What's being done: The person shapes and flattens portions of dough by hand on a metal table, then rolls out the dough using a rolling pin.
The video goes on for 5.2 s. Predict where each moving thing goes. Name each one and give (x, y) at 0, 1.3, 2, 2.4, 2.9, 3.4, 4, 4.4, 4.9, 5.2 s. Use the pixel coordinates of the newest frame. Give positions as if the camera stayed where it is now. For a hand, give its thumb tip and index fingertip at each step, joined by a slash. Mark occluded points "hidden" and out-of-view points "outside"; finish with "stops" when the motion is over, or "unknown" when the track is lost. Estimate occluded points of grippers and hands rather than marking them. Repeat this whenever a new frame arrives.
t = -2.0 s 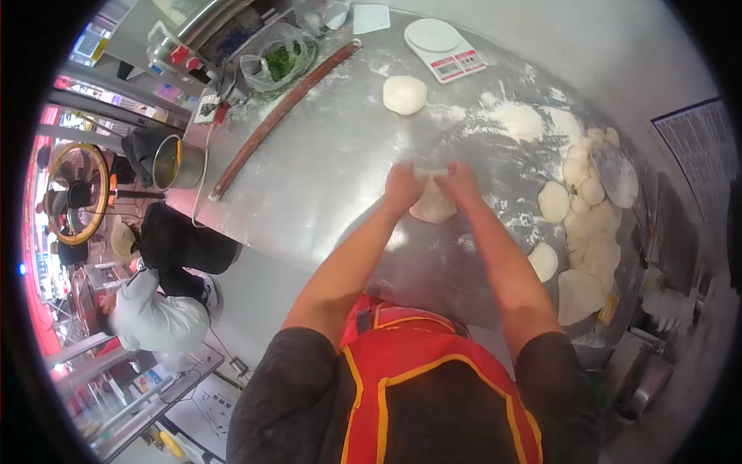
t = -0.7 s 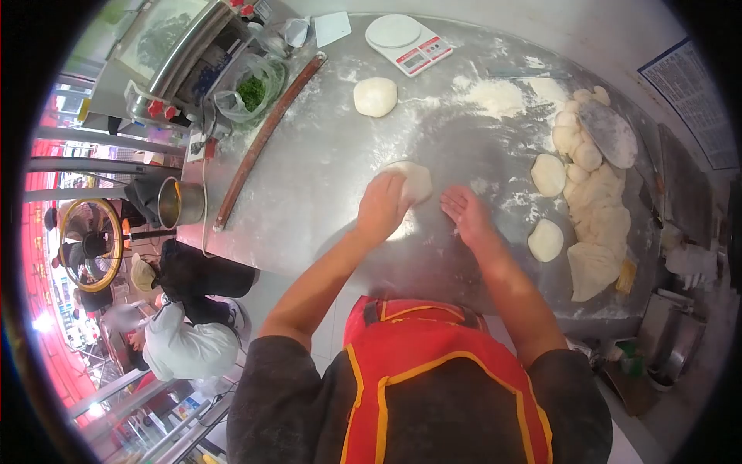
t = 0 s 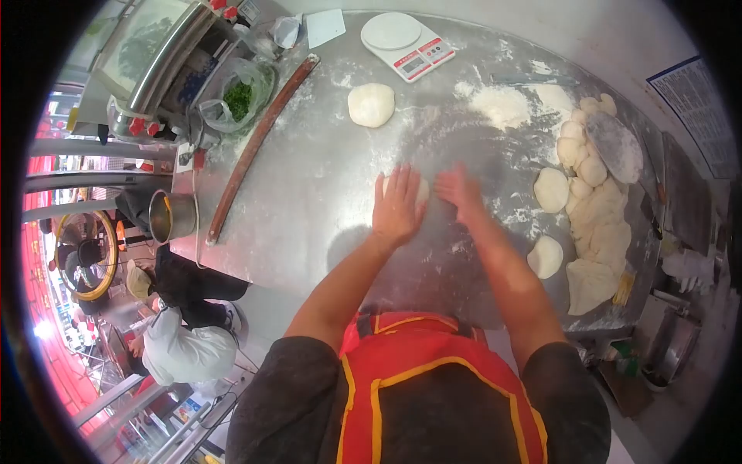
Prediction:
long wooden rolling pin: (252, 145) (252, 145) (252, 145) (252, 145) (252, 145) (252, 145) (252, 145) (255, 158) (272, 193) (329, 222)
herb-filled dough portion: (403, 191) (397, 201) (398, 159) (385, 179) (367, 211) (368, 215) (370, 214) (379, 209) (387, 219) (395, 216)
round white dough ball: (371, 104) (371, 104) (342, 85) (333, 87) stops
left hand: (423, 201)/(416, 171) (369, 197)/(369, 188) (356, 99)/(354, 79) (389, 182)/(376, 151) (362, 205)/(356, 182) (368, 213)/(359, 187) (276, 227)/(257, 209) (229, 206)/(228, 193) (247, 253)/(243, 244) (287, 274)/(282, 261)
right hand: (454, 163)/(438, 173) (382, 214)/(383, 181) (379, 155)/(377, 134) (366, 181)/(368, 152) (360, 207)/(359, 191) (500, 121)/(504, 119) (416, 194)/(420, 181) (337, 245)/(334, 215) (349, 252)/(337, 230) (395, 230)/(394, 203)

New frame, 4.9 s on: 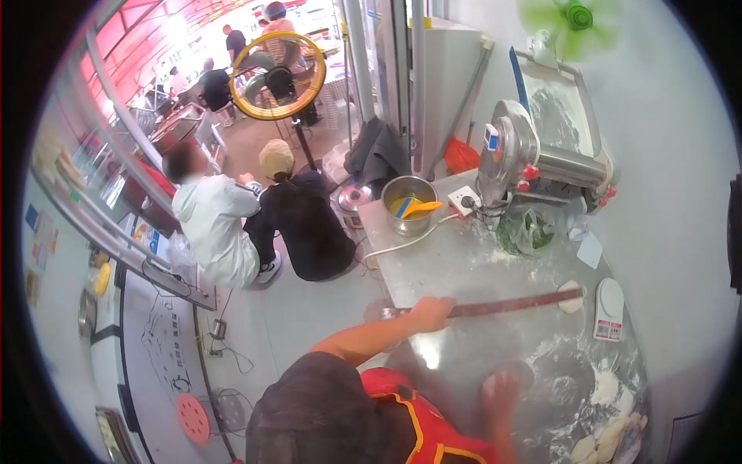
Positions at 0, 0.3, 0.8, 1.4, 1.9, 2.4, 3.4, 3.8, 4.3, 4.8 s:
long wooden rolling pin: (493, 307) (498, 361) (495, 397) (529, 369) (508, 389) (511, 384) (482, 394) (499, 386) (492, 394) (489, 394)
herb-filled dough portion: (502, 389) (498, 389) (493, 390) (493, 390) (493, 390) (493, 390) (501, 377) (524, 378) stops
left hand: (448, 319)/(449, 310) (455, 363)/(460, 352) (482, 376)/(491, 369) (553, 327)/(564, 305) (518, 350)/(530, 331) (531, 342)/(543, 321) (469, 381)/(472, 379) (510, 351)/(520, 329) (476, 369)/(487, 347) (478, 360)/(490, 335)
right hand: (486, 389)/(502, 373) (512, 401)/(530, 388) (523, 444)/(541, 428) (583, 390)/(598, 384) (550, 423)/(566, 417) (560, 409)/(576, 401) (519, 382)/(525, 381) (543, 405)/(560, 397) (513, 430)/(531, 421) (522, 430)/(540, 423)

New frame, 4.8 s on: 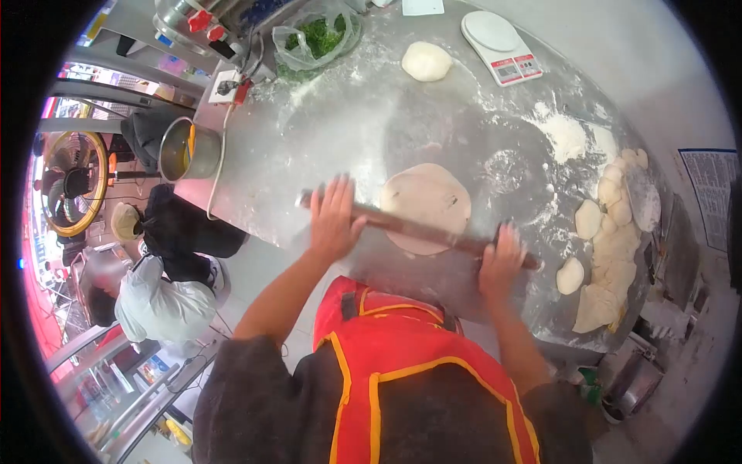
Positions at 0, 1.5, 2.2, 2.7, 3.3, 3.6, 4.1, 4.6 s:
long wooden rolling pin: (422, 231) (389, 239) (428, 202) (430, 216) (429, 235) (426, 224) (381, 259) (360, 233)
herb-filled dough portion: (425, 208) (386, 192) (424, 194) stops
left hand: (363, 218)/(349, 186) (358, 248)/(362, 235) (371, 187)/(360, 155) (366, 218)/(352, 187) (365, 224)/(350, 193) (367, 214)/(354, 181) (327, 313)/(319, 305) (313, 301)/(301, 301)
right hand: (488, 252)/(504, 232) (380, 179)/(378, 163) (482, 198)/(496, 175) (475, 231)/(490, 207) (483, 235)/(499, 211) (482, 230)/(492, 205) (436, 225)/(431, 200) (386, 189)/(378, 164)

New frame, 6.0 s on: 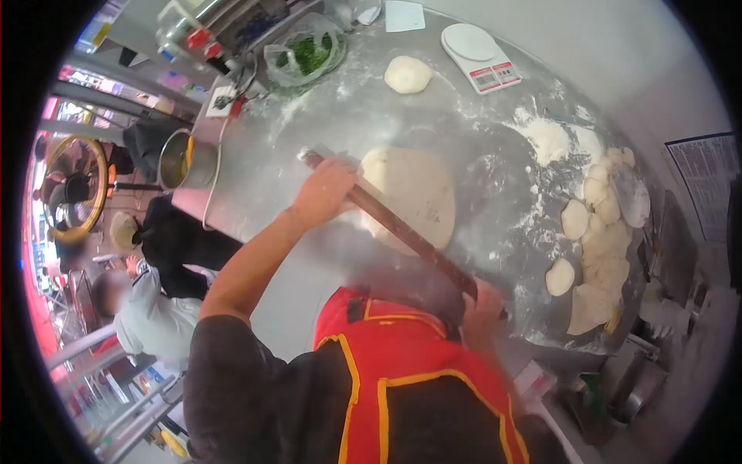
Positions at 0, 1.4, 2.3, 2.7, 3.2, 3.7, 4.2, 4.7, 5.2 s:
long wooden rolling pin: (406, 233) (371, 248) (414, 225) (389, 243) (342, 188) (371, 232) (283, 159) stops
herb-filled dough portion: (407, 200) (407, 200) (407, 200) (407, 200) (407, 200) (407, 200) (394, 185) (478, 206) (606, 281)
left hand: (353, 205)/(355, 179) (314, 202)/(325, 177) (409, 212)/(419, 184) (325, 240)/(328, 220) (282, 240)/(275, 220) (289, 282)/(285, 276) (286, 224)/(274, 202) (535, 247)/(533, 231) (567, 258)/(582, 243)
right hand: (465, 298)/(478, 278) (406, 304)/(419, 287) (431, 297)/(446, 276) (429, 266)/(431, 239) (346, 123)/(348, 97) (457, 230)/(476, 219) (399, 196)/(400, 185) (492, 273)/(503, 255) (557, 294)/(579, 287)

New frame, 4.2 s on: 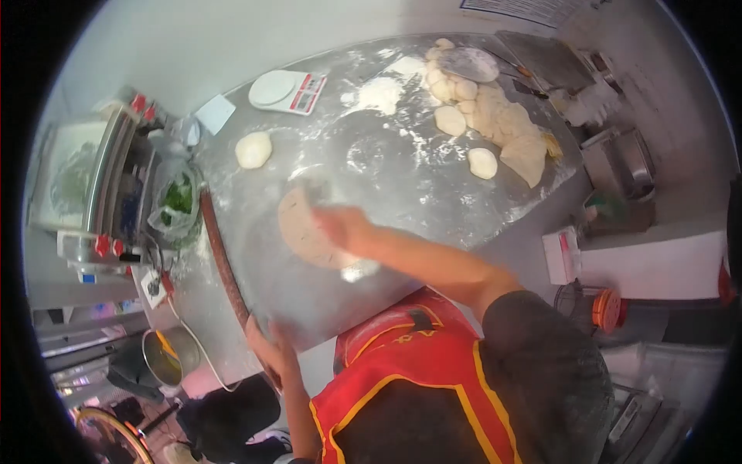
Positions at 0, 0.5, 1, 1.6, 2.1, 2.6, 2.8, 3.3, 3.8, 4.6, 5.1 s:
long wooden rolling pin: (230, 285) (232, 285) (232, 285) (232, 285) (232, 285) (232, 285) (232, 285) (232, 285) (232, 285) (339, 267) (377, 242)
herb-filled dough portion: (313, 226) (376, 178) (515, 128) stops
herb-filled dough portion: (482, 164) (482, 164) (484, 162) (458, 181) (456, 166) (420, 180) (362, 178) (355, 175) (369, 208) (362, 221) (362, 221)
left hand: (274, 322)/(252, 316) (429, 159)/(418, 152) (469, 146)/(467, 127) (330, 183)/(310, 174) (311, 168)/(287, 162) (376, 215)/(357, 198) (359, 186)/(340, 172) (364, 166)/(343, 155) (279, 310)/(259, 308) (353, 339)/(341, 335) (348, 288)/(334, 281)
right hand: (321, 226)/(315, 219) (427, 205)/(422, 189) (490, 173)/(499, 153) (441, 157)/(442, 149) (424, 167)/(421, 143) (419, 168)/(415, 160) (368, 162)/(366, 150) (348, 165)/(341, 155) (357, 216)/(343, 196) (394, 216)/(384, 187) (443, 194)/(431, 181)

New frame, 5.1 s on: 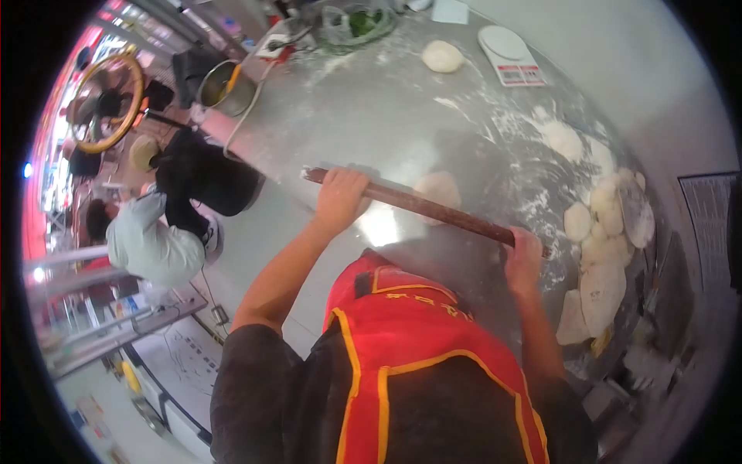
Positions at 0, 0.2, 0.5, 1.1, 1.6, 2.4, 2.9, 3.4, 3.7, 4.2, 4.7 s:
long wooden rolling pin: (429, 209) (434, 201) (449, 153) (432, 169) (421, 182) (408, 195) (402, 197) (426, 208) (444, 162) (432, 205) (438, 168)
herb-filled dough portion: (436, 197) (436, 197) (436, 197) (436, 197) (436, 197) (432, 184) (412, 174) (449, 151) stops
left hand: (370, 199)/(370, 182) (389, 174)/(380, 146) (421, 92)/(411, 66) (397, 135)/(382, 111) (375, 187)/(377, 176) (379, 189)/(380, 186) (368, 196)/(369, 192) (379, 198)/(378, 169) (408, 110)/(400, 84) (378, 202)/(369, 170) (395, 141)/(385, 110)
right hand: (507, 249)/(514, 229) (503, 219)/(517, 201) (525, 139)/(538, 124) (508, 166)/(520, 151) (461, 164)/(469, 143) (443, 172)/(459, 160) (415, 171)/(417, 160) (499, 227)/(512, 207) (515, 145)/(528, 127) (492, 233)/(507, 210) (501, 176)/(515, 155)

